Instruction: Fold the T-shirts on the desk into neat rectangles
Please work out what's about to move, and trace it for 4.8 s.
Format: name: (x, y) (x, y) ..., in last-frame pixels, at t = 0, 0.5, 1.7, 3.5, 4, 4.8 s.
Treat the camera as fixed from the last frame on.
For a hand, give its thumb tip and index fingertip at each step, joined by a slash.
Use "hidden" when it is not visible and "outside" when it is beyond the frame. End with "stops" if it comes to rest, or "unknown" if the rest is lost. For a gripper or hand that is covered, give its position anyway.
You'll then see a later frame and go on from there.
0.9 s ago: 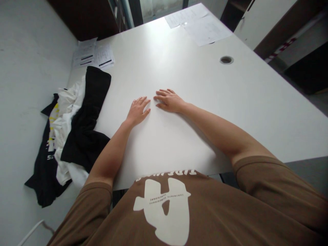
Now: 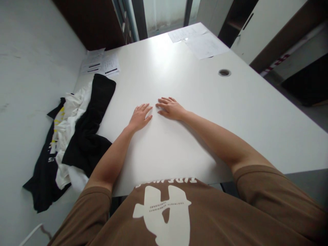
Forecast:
black T-shirt with pink lettering: (88, 130) (88, 130) (88, 130) (133, 123) (144, 119) (130, 114)
right hand: (159, 112)/(155, 106) (159, 112)/(155, 105) (159, 112)/(155, 105) (152, 103)/(150, 97) unknown

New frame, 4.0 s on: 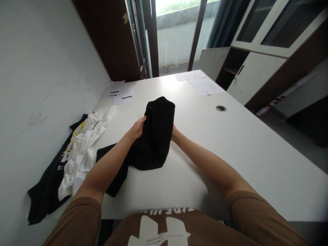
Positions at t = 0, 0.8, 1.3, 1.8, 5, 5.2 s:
black T-shirt with pink lettering: (149, 141) (139, 136) (131, 143) (127, 159) (143, 125) (150, 156)
left hand: (149, 117)/(153, 117) (104, 101)/(101, 102) (96, 102)/(96, 102) (128, 88)/(127, 91) (31, 23)/(34, 33) (111, 105)/(107, 101)

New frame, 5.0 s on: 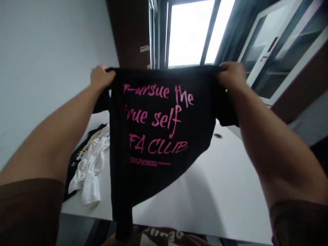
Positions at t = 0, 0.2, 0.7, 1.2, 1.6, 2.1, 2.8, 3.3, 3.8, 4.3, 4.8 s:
black T-shirt with pink lettering: (159, 133) (158, 162) (155, 171) (155, 169) (154, 168) (154, 166) (155, 167) (157, 167) (157, 167) (157, 170) (159, 170)
left hand: (113, 71)/(108, 74) (132, 118)/(129, 115) (153, 141)/(152, 139) (154, 137)/(153, 135) (145, 138)/(144, 134) (184, 185)/(186, 177) (180, 169)/(181, 170) (202, 206)/(205, 193) (192, 191)/(196, 184) (165, 146)/(163, 140) (167, 139)/(164, 134)
right hand: (215, 71)/(213, 73) (190, 117)/(190, 115) (173, 140)/(172, 139) (173, 136)/(174, 132) (178, 139)/(177, 138) (192, 140)/(193, 140) (195, 135)/(195, 136) (192, 131)/(188, 130) (192, 135)/(192, 134) (189, 136)/(188, 137) (189, 135)/(187, 134)

